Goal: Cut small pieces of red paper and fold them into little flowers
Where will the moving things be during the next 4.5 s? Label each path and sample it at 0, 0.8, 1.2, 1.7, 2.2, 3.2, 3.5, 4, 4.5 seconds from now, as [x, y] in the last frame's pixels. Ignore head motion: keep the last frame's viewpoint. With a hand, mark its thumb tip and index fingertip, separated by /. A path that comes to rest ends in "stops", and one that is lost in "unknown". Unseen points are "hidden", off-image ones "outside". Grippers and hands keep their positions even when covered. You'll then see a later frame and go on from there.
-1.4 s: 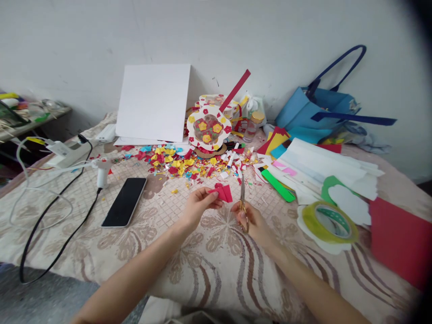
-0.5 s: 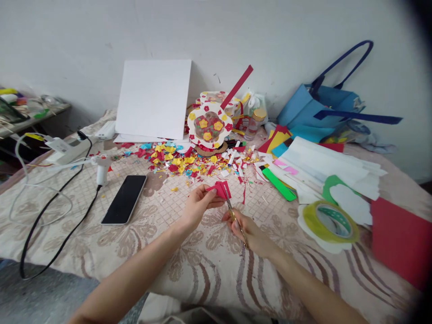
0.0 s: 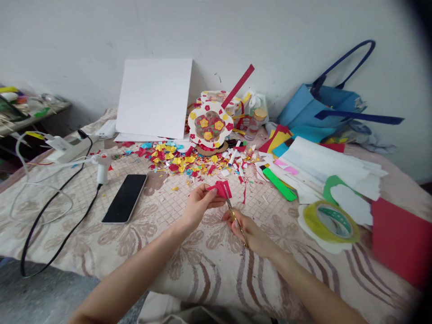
gold-handled scissors: [233, 214] [233, 214] [232, 213] [231, 213] [232, 213] [233, 212] [247, 200] [258, 191] [258, 191]
small red paper piece: [222, 189] [221, 189] [221, 189] [221, 189] [222, 191] [223, 194] [225, 198] [232, 208] [232, 206]
left hand: [219, 189]/[214, 193] [219, 189]/[213, 192] [218, 189]/[214, 192] [218, 188]/[213, 192] [220, 190]/[215, 194] [222, 192]/[216, 196] [224, 195]/[219, 198] [234, 210]/[231, 213] [233, 209]/[231, 212]
right hand: [230, 220]/[226, 225] [230, 220]/[226, 226] [229, 219]/[228, 228] [227, 219]/[228, 229] [231, 217]/[233, 231] [228, 217]/[234, 229] [242, 203]/[248, 212] [246, 202]/[241, 200] [235, 211]/[237, 215]

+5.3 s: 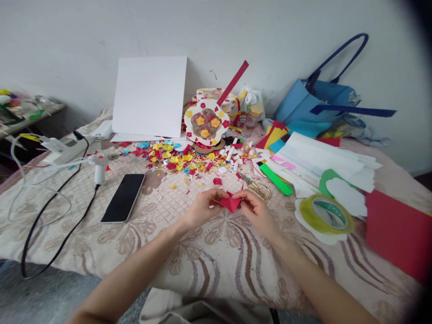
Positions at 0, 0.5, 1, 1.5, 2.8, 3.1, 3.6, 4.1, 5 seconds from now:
left hand: [222, 209]/[229, 199] [227, 205]/[229, 202] [229, 204]/[226, 202] [230, 204]/[225, 205] [229, 203]/[223, 199] [229, 203]/[223, 199] [228, 202]/[222, 197] [230, 203]/[223, 196] [222, 190]/[226, 201]
right hand: [242, 203]/[234, 200] [239, 203]/[235, 200] [234, 203]/[236, 206] [233, 204]/[238, 207] [233, 205]/[234, 201] [233, 204]/[233, 201] [230, 208]/[234, 213] [232, 205]/[235, 211] [236, 201]/[239, 208]

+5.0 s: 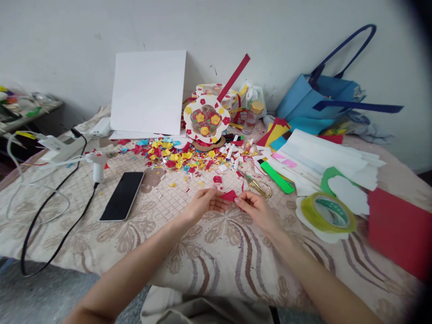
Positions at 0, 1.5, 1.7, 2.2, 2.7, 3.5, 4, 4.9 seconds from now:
gold-handled scissors: [254, 184] [240, 197] [243, 196] [235, 208] [231, 210] [230, 209] [230, 209] [242, 197]
small red paper piece: [229, 196] [228, 200] [227, 200] [214, 188] [212, 186] [211, 187] [212, 186] [226, 209]
left hand: [222, 188]/[226, 200] [231, 202]/[225, 206] [233, 204]/[227, 205] [220, 188]/[216, 192] [219, 187]/[213, 190] [219, 187]/[213, 191] [218, 187]/[213, 190] [232, 211]/[227, 213]
right hand: [236, 199]/[239, 206] [232, 207]/[235, 207] [233, 205]/[236, 207] [237, 209]/[230, 217] [232, 215]/[229, 222] [231, 215]/[229, 222] [229, 215]/[232, 223] [232, 207]/[234, 209]

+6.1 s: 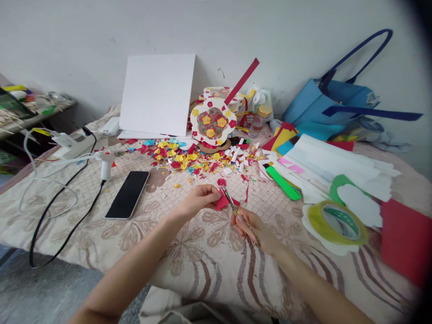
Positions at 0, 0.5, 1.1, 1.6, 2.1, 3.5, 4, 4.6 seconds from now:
gold-handled scissors: [236, 211] [234, 211] [234, 213] [235, 213] [235, 214] [234, 214] [235, 214] [255, 188]
right hand: [234, 215]/[234, 225] [232, 219]/[232, 227] [231, 217]/[242, 228] [234, 217]/[238, 229] [234, 218]/[239, 228] [234, 218]/[240, 228] [230, 219]/[239, 229] [257, 195]/[257, 193]

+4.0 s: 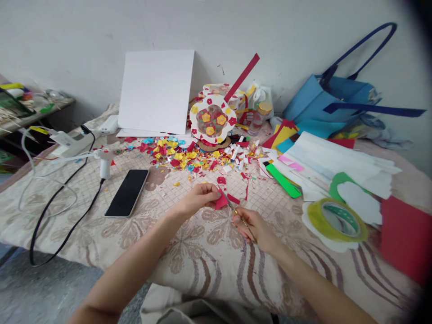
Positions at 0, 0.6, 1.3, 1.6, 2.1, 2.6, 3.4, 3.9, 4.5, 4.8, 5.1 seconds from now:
gold-handled scissors: [235, 212] [255, 186] [259, 189] stops
small red paper piece: [221, 201] [223, 198] [231, 206] [231, 205] [231, 207] [232, 209] [232, 205] [231, 203] stops
left hand: [224, 195]/[219, 199] [225, 193]/[220, 197] [238, 210]/[233, 211] [234, 202]/[234, 209] [236, 205]/[233, 212] [235, 204]/[230, 213] [234, 210]/[233, 211] [234, 207]/[231, 209] [235, 209]/[232, 210] [233, 209]/[231, 210] [233, 212]/[232, 212]
right hand: [230, 217]/[239, 227] [257, 193]/[257, 191] [238, 208]/[235, 206] [240, 208]/[232, 208] [235, 207]/[237, 210] [233, 207]/[238, 213] [240, 205]/[239, 202] [238, 209]/[234, 207] [234, 203]/[237, 205] [233, 203]/[237, 203] [232, 203]/[235, 201]

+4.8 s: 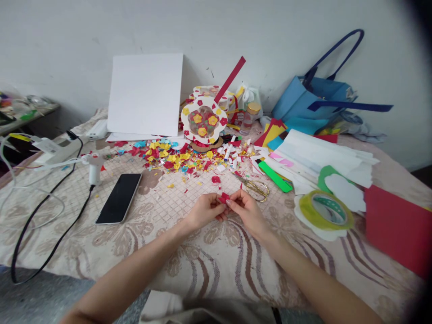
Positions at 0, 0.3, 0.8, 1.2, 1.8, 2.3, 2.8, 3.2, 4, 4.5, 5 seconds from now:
left hand: [228, 207]/[226, 208] [228, 210]/[227, 210] [228, 200]/[224, 207] [229, 201]/[223, 205] [230, 207]/[224, 208] [220, 197]/[222, 195] [230, 202]/[226, 208] [231, 203]/[227, 209] [232, 209]/[228, 211] stops
right hand: [228, 201]/[232, 201] [227, 201]/[229, 199] [228, 203]/[230, 198] [230, 202]/[231, 200] [228, 203]/[229, 205] [235, 195]/[236, 198] [231, 201]/[232, 204] [231, 198]/[231, 201] [231, 200]/[231, 202] [229, 201]/[231, 203] [232, 198]/[232, 196]

